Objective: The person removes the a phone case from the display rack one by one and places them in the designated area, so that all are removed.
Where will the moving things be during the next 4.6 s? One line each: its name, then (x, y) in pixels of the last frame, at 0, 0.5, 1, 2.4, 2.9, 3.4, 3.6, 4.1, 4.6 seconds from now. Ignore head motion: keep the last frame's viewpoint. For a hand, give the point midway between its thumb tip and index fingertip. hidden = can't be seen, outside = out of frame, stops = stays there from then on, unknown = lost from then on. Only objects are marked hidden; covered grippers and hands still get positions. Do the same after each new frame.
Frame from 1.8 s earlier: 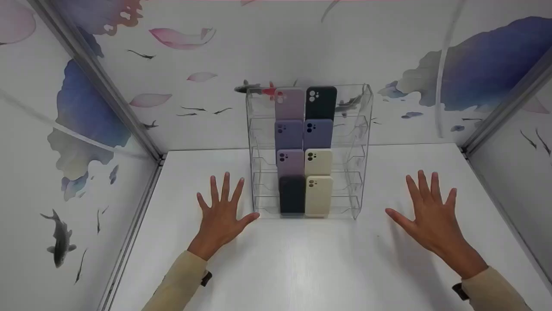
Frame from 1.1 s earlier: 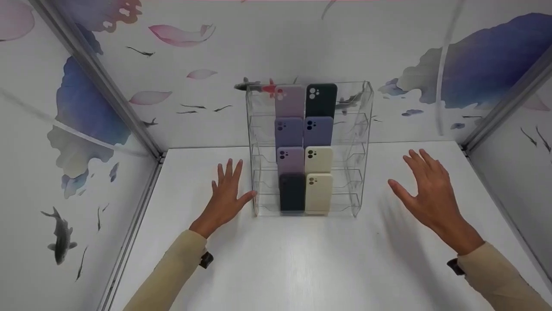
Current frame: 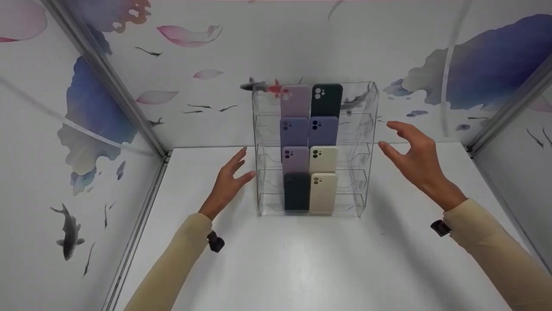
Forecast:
dark green phone case: (327, 102) (327, 102) (327, 102) (327, 102) (327, 101) (325, 102) (326, 104) (330, 104) (343, 98)
right hand: (387, 136) (380, 125) (375, 117) (344, 105) (341, 103) (341, 103) (342, 104) (346, 103) (360, 97)

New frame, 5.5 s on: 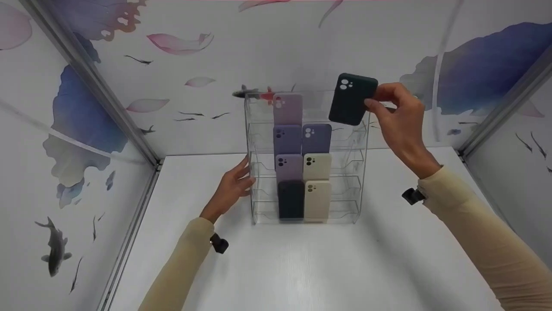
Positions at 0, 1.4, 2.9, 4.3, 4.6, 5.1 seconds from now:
dark green phone case: (353, 99) (348, 134) (329, 167) (307, 202) (301, 208) (295, 216)
right hand: (372, 99) (366, 133) (347, 165) (321, 198) (316, 204) (311, 211)

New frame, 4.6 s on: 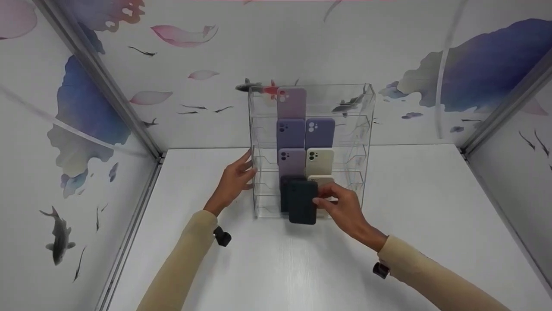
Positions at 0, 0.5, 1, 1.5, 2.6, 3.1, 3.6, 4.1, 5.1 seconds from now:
dark green phone case: (303, 202) (297, 210) (293, 217) (289, 225) (276, 236) (268, 241) (263, 245) (263, 247) (260, 249)
right hand: (318, 198) (312, 205) (308, 211) (304, 218) (291, 228) (284, 231) (279, 234) (278, 236) (275, 237)

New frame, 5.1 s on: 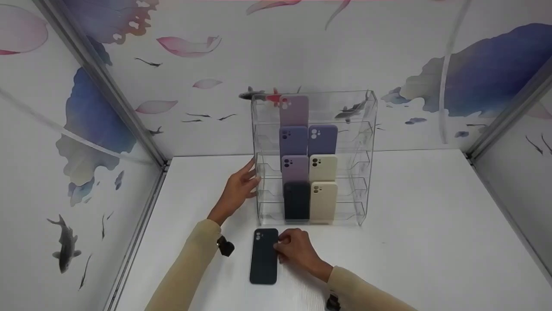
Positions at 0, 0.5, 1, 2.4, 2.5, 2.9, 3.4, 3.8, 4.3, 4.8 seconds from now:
right hand: (279, 244) (281, 241) (297, 226) (330, 186) (332, 183) (335, 175) (336, 161) (334, 146) (331, 135) (326, 124)

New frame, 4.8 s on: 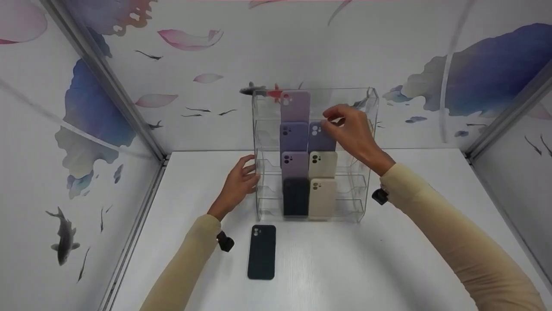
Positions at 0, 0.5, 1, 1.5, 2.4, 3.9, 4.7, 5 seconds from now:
light purple phone case: (295, 108) (295, 108) (295, 108) (295, 108) (295, 108) (303, 96) (314, 94) (317, 105)
right hand: (327, 121) (322, 115) (318, 111) (315, 107) (310, 106) (319, 90) (333, 91) (337, 101)

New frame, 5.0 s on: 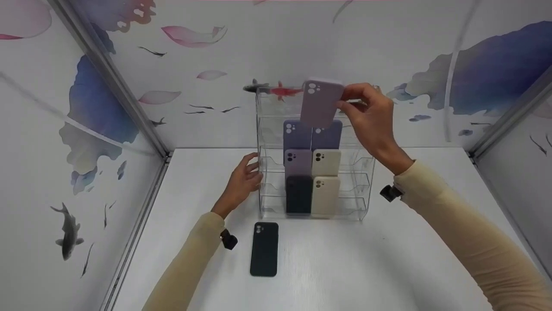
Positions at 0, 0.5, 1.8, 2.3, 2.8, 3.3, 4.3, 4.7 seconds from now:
light purple phone case: (322, 103) (326, 120) (329, 159) (328, 172) (324, 185) (320, 196) (312, 215) (307, 225)
right hand: (342, 99) (346, 118) (350, 157) (347, 170) (341, 182) (337, 192) (328, 210) (323, 218)

